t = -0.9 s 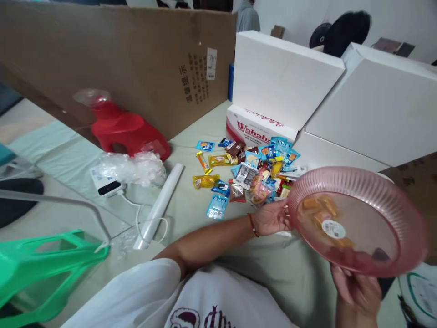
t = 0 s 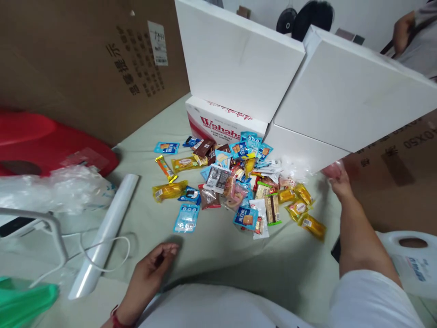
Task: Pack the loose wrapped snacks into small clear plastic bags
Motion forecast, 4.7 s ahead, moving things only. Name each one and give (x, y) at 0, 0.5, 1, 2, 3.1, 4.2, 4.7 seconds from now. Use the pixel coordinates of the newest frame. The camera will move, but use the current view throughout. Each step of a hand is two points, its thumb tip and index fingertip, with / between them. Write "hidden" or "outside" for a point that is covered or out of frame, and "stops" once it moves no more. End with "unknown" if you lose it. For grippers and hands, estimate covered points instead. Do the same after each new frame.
translucent pink plastic plate: (334, 181) (336, 173) stops
clear plastic wrap piece: (294, 169) (287, 167) (234, 242) (227, 241) (256, 252) (217, 253) (226, 265)
left hand: (178, 250)/(178, 251) (176, 255)/(177, 254) (223, 252)/(223, 240) (192, 224)/(189, 231) (224, 230)/(222, 230) (214, 233)/(205, 240) (204, 221)/(202, 225)

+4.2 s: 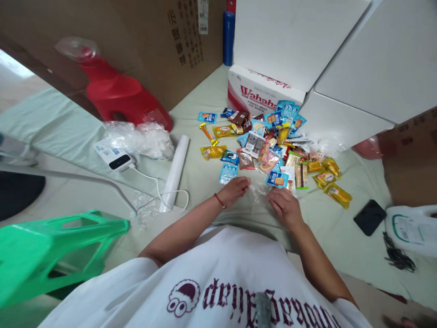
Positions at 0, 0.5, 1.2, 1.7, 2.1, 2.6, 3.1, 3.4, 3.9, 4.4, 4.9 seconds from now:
clear plastic wrap piece: (259, 193) (267, 203) (268, 199) (260, 208) (264, 209) (280, 214) (273, 216) (263, 217) stops
pink wrapped snack: (266, 157) (266, 157) (266, 157) (266, 157) (266, 157) (266, 157) (266, 157) (266, 157) (259, 211) stops
left hand: (255, 180)/(246, 187) (246, 172)/(243, 177) (244, 186)/(237, 187) (244, 192)/(243, 199) (231, 190)/(227, 197) (264, 209)/(268, 203) (240, 224)/(252, 196) (237, 228)/(248, 195) (236, 228)/(247, 194) (236, 224)/(245, 188) (230, 229)/(238, 191)
right hand: (270, 198)/(264, 199) (288, 244)/(280, 237) (249, 215)/(247, 198) (269, 208)/(271, 203) (293, 196)/(292, 200) (263, 233)/(253, 227) (286, 179)/(284, 184) (271, 159)/(274, 164) (263, 220)/(260, 220) (267, 201)/(265, 195) (266, 153)/(268, 153)

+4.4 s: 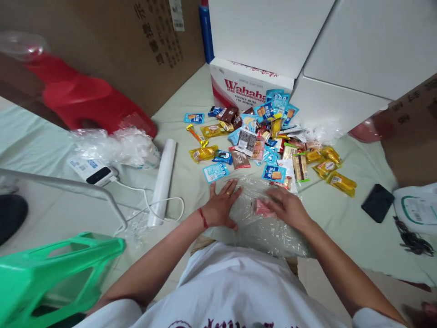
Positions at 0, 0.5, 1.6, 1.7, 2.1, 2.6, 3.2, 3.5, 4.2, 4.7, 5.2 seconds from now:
clear plastic wrap piece: (268, 216) (268, 216) (265, 221) (266, 220) (260, 204) (269, 202) (266, 203) (253, 206) (258, 206) (262, 205) (253, 201)
pink wrapped snack: (264, 208) (263, 209) (263, 209) (263, 209) (263, 209) (267, 209) (266, 208) (254, 207) (248, 205) (251, 204) (243, 200)
pink and orange cracker packet: (259, 150) (263, 149) (263, 209) (263, 209) (263, 209) (267, 208) (266, 208) (254, 206) (248, 204) (251, 203) (243, 199)
left hand: (236, 227)/(242, 188) (231, 234)/(235, 192) (232, 240)/(240, 231) (231, 229)/(235, 228) (226, 194)/(223, 198) (258, 219)/(265, 216) (252, 221)/(262, 213) (246, 221)/(256, 219) (236, 198)/(232, 205) (247, 198)/(240, 203) (237, 195)/(234, 200)
right hand: (268, 198)/(264, 192) (260, 147)/(263, 147) (287, 254)/(278, 240) (290, 248)/(280, 243) (288, 201)/(290, 209) (286, 191)/(285, 193) unknown

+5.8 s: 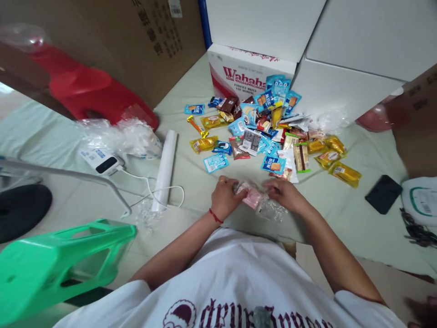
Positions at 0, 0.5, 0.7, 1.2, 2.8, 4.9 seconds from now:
clear plastic wrap piece: (259, 200) (260, 200) (258, 197) (267, 191) (387, 110) (383, 119)
pink wrapped snack: (252, 198) (253, 199) (254, 197) (266, 190) (387, 111) (383, 119)
pink and orange cracker packet: (252, 197) (253, 198) (254, 196) (266, 189) (387, 111) (383, 119)
clear plastic wrap piece: hidden hidden hidden (329, 122) (329, 122) (258, 178)
left hand: (244, 190)/(237, 182) (245, 192)/(241, 194) (247, 192)/(244, 193) (271, 214)/(274, 211) (217, 197)/(220, 193) (247, 154)/(241, 165)
right hand: (270, 191)/(263, 185) (293, 218)/(288, 212) (276, 202)/(275, 192) (278, 196)/(266, 194) (356, 111)/(350, 111) unknown

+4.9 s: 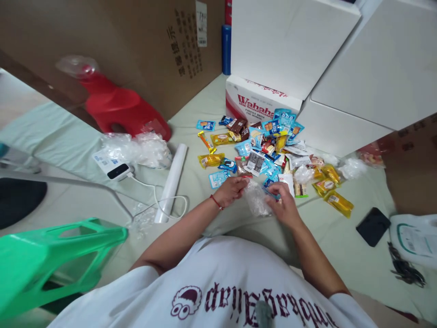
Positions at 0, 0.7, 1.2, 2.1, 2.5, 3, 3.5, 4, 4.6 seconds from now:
clear plastic wrap piece: (258, 199) (252, 202) (267, 191) (229, 205) (236, 197) (232, 207) (239, 208) (256, 216) (250, 214)
left hand: (252, 179)/(245, 187) (225, 187)/(222, 186) (269, 201)/(260, 201) (197, 196)/(192, 203) (217, 189)/(212, 187) (202, 208)/(194, 205) (236, 184)/(229, 181) (227, 186)/(226, 194) (218, 190)/(216, 180)

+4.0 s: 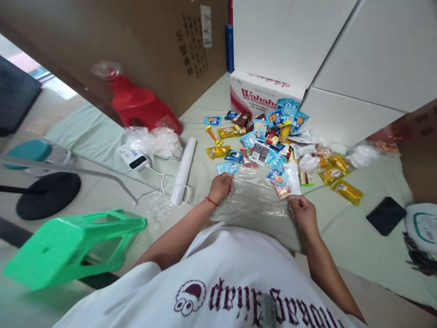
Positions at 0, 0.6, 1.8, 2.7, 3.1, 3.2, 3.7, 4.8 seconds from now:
clear plastic wrap piece: (259, 200) (253, 197) (246, 196) (246, 196) (246, 196) (246, 196) (247, 197) (255, 181)
gray and white snack packet: (259, 153) (259, 153) (263, 150) (256, 184) (246, 189) (247, 188) (250, 187) (251, 184)
red-edged brown snack packet: (249, 159) (249, 159) (249, 159) (252, 186) (244, 191) (244, 190) (251, 191) (255, 185)
left hand: (232, 174)/(231, 182) (224, 177)/(221, 168) (246, 195)/(244, 179) (240, 185)/(243, 174) (236, 184)/(237, 171) (236, 184)/(237, 172) (224, 221)/(232, 207) (243, 189)/(250, 183)
right hand: (290, 196)/(289, 200) (234, 215)/(225, 203) (255, 150)/(265, 150) (257, 191)/(252, 174) (247, 196)/(250, 180) (246, 195)/(250, 180) (266, 226)/(261, 219) (255, 168)/(254, 165)

